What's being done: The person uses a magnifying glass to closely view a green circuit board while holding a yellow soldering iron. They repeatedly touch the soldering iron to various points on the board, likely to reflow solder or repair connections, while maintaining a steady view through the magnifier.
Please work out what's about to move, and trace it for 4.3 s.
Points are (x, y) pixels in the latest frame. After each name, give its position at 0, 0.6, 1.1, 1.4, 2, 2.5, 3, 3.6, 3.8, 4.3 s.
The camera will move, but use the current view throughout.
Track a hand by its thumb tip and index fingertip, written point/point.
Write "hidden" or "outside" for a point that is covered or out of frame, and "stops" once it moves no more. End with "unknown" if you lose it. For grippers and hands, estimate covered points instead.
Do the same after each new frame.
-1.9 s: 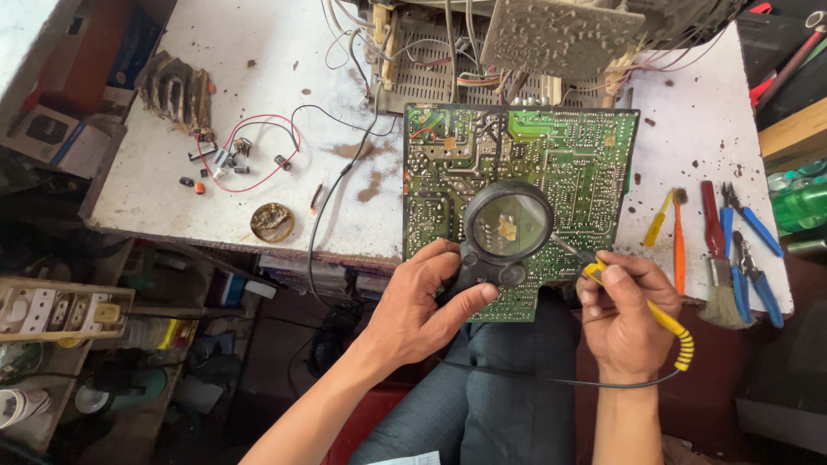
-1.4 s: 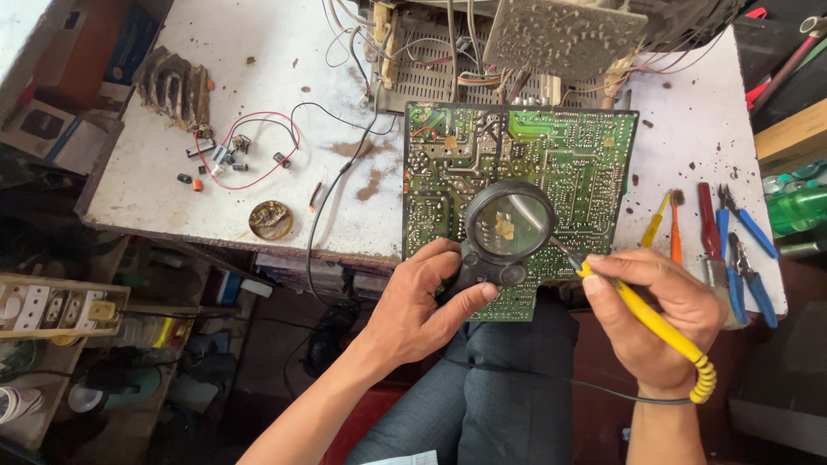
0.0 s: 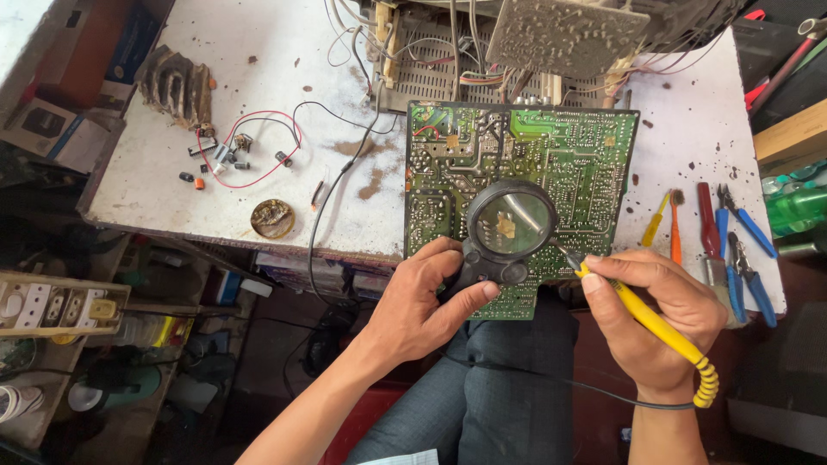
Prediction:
yellow soldering iron: (620, 291) (635, 303) (613, 299) (617, 297) (616, 295) (608, 312) (600, 322) (584, 313) (581, 309) (575, 309)
right hand: (593, 274)/(598, 256) (610, 280)/(615, 272) (595, 286)/(598, 276) (601, 281)/(603, 273) (603, 279)/(603, 272) (593, 304)/(596, 293) (584, 307)/(591, 298) (568, 293)/(576, 282) (564, 291)/(573, 279) (558, 293)/(568, 282)

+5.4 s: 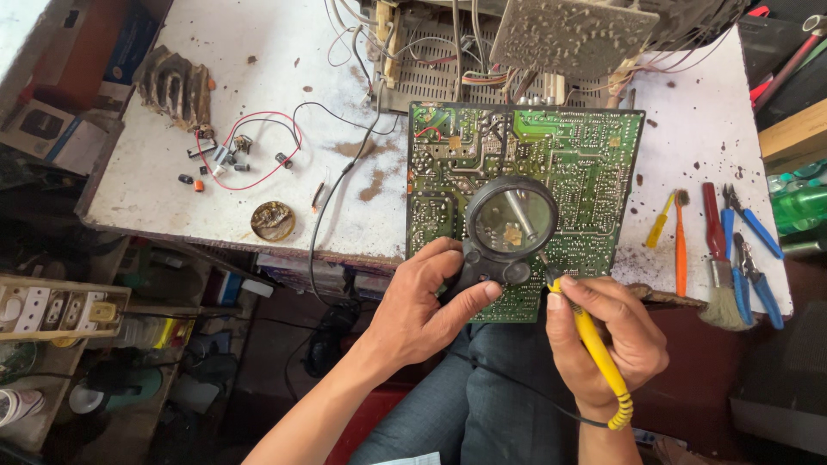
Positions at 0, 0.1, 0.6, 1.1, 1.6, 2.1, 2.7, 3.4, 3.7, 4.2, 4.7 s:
yellow soldering iron: (576, 310) (570, 313) (543, 321) (543, 318) (545, 319) (586, 313) (586, 309) (590, 310) (585, 306) stops
right hand: (556, 291)/(570, 280) (549, 292)/(566, 280) (522, 303)/(534, 288) (523, 302)/(534, 287) (525, 301)/(538, 286) (571, 295)/(583, 283) (568, 294)/(583, 281) (575, 291)/(587, 280) (567, 291)/(581, 278) stops

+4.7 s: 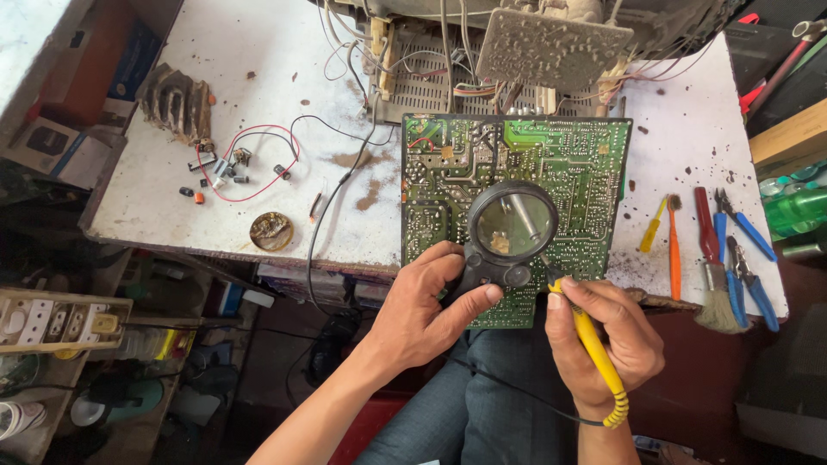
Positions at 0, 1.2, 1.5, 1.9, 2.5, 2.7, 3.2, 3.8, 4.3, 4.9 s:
black magnifying glass: (504, 243) (498, 240) (497, 240) (495, 240) (495, 247) stops
yellow soldering iron: (574, 310) (549, 314) (544, 315) (545, 314) (597, 321) (601, 327) (584, 327) (560, 325) (542, 332) (551, 330)
right hand: (556, 293)/(571, 280) (530, 296)/(546, 283) (526, 297)/(539, 283) (529, 296)/(541, 282) (581, 303)/(592, 296) (604, 310)/(602, 305) (569, 316)/(575, 308) (541, 313)/(553, 300) (522, 312)/(535, 301) (533, 313)/(543, 300)

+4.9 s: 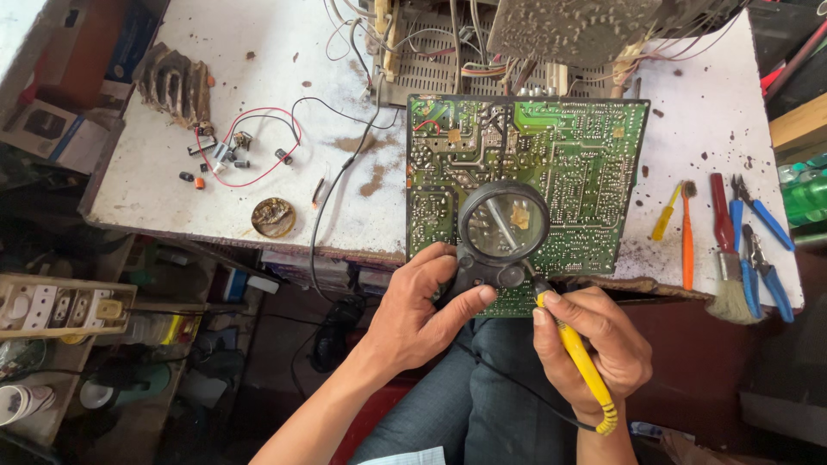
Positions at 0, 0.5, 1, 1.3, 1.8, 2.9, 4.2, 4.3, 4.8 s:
yellow soldering iron: (560, 324) (561, 323) (582, 321) (594, 320) (710, 323) (571, 261) (537, 261) (533, 265) (528, 271)
small yellow screwdriver: (667, 213) (667, 213) (667, 213) (667, 213) (667, 213) (522, 240) (503, 246) (500, 252) (496, 256)
left hand: (492, 297)/(448, 295) (491, 298)/(461, 290) (490, 295)/(459, 288) (488, 296)/(453, 290) (484, 295)/(475, 283) (482, 296)/(433, 294) stops
right hand: (541, 306)/(552, 293) (542, 304)/(553, 291) (567, 304)/(576, 297) (585, 306)/(590, 296) (721, 288)/(705, 269) (537, 259)/(559, 247) (508, 263)/(530, 251) (503, 269)/(525, 256) (502, 272)/(523, 260)

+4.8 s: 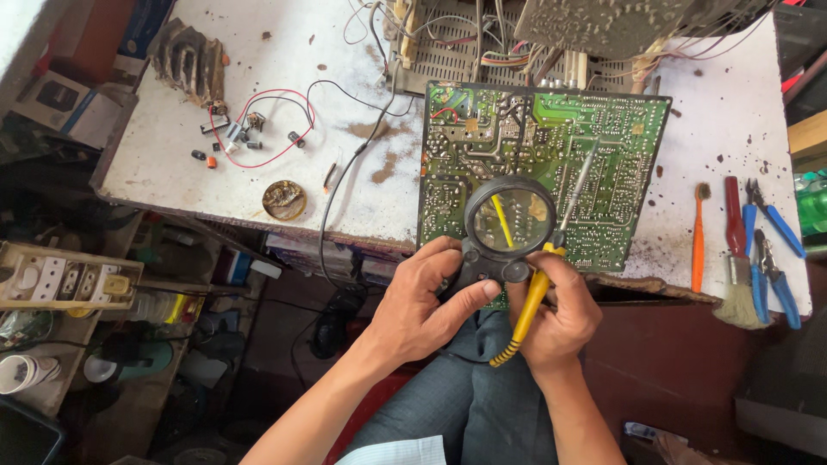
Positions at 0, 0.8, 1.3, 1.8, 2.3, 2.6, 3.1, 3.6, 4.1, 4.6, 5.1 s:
black magnifying glass: (501, 238) (474, 238) (213, 195) (232, 190) (220, 206) (389, 219) (517, 223) (518, 227) stops
yellow soldering iron: (544, 267) (575, 271) (362, 249) (321, 215) (484, 263) (603, 264) (613, 241) (603, 242) (592, 250) (581, 249) (618, 269)
small yellow screwdriver: (513, 251) (522, 245) (335, 244) (292, 209) (412, 256) (535, 237) (559, 218) (552, 224) (546, 232) (540, 234) (572, 233)
left hand: (496, 291)/(454, 288) (468, 287)/(435, 285) (288, 226)/(256, 218) (295, 221)/(257, 201) (294, 224)/(261, 221) (410, 269)/(401, 259) (519, 280)/(488, 257) (519, 282)/(479, 270) stops
right hand: (517, 267)/(539, 256) (527, 270)/(564, 262) (345, 258)/(343, 241) (322, 232)/(300, 206) (447, 276)/(475, 262) (569, 262)/(605, 256) (575, 237)/(607, 236) (565, 241)/(598, 236) (556, 247)/(590, 241) (547, 248)/(575, 239) (590, 258)/(618, 257)

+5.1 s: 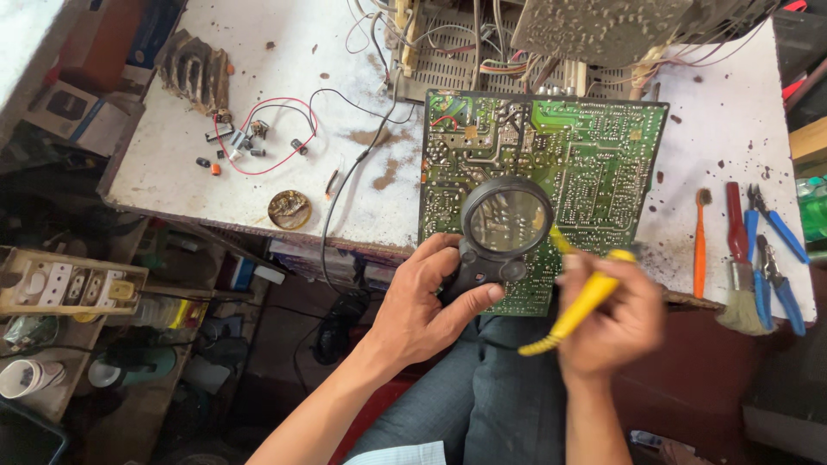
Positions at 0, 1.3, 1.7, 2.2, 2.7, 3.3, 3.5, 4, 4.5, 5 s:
yellow soldering iron: (606, 276) (612, 296) (597, 289) (592, 287) (586, 290) (587, 292) (586, 292) (584, 296) stops
small yellow screwdriver: (560, 240) (681, 244) stops
right hand: (578, 265)/(606, 265) (628, 302)/(615, 284) (612, 287)/(598, 267) (609, 284)/(588, 265) (599, 290)/(589, 275) (601, 289)/(589, 274) (597, 290)/(589, 276) (596, 292)/(589, 281) stops

